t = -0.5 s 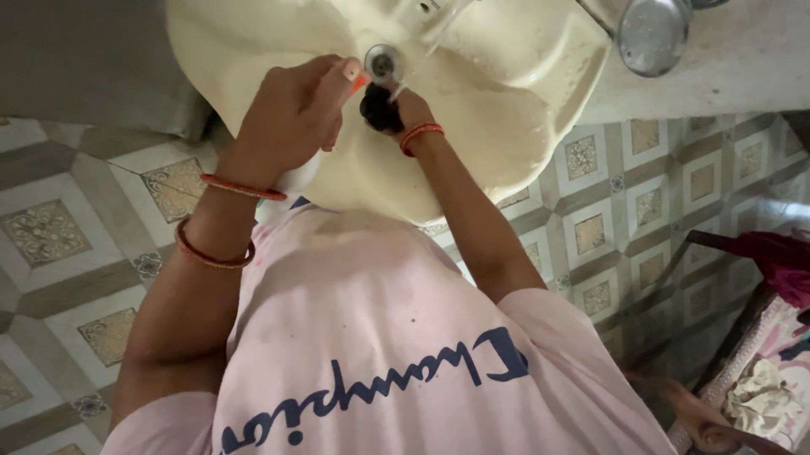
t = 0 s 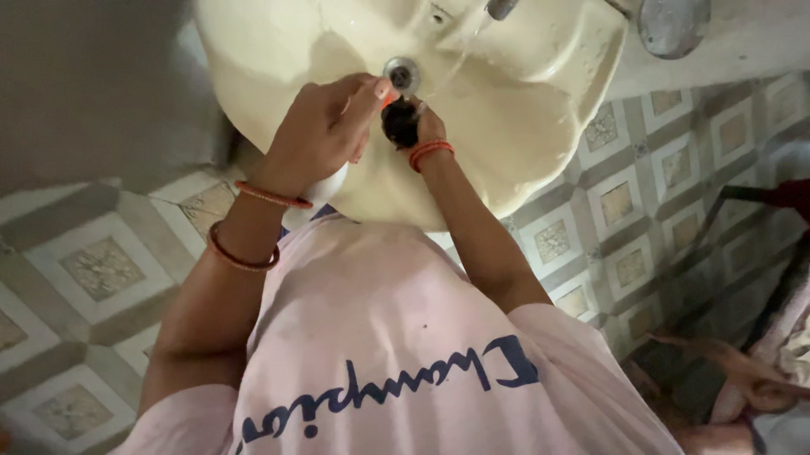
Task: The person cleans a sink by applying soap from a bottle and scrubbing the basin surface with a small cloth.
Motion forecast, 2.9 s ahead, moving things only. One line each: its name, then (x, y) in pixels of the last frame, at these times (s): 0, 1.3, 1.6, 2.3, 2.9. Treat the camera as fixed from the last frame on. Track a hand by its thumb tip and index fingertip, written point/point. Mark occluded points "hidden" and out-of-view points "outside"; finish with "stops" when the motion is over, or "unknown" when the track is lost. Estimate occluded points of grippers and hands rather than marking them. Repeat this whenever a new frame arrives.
white spray bottle with orange nozzle: (333, 167) (319, 127) (320, 135) (313, 150) (323, 143)
small dark scrubbing cloth: (400, 123) hidden hidden (436, 119) (415, 83)
left hand: (381, 84)/(390, 104) (366, 57)/(379, 80) (379, 63)/(385, 86) (388, 79)/(383, 101) (382, 70)/(389, 90)
right hand: (414, 92)/(403, 98) outside unknown

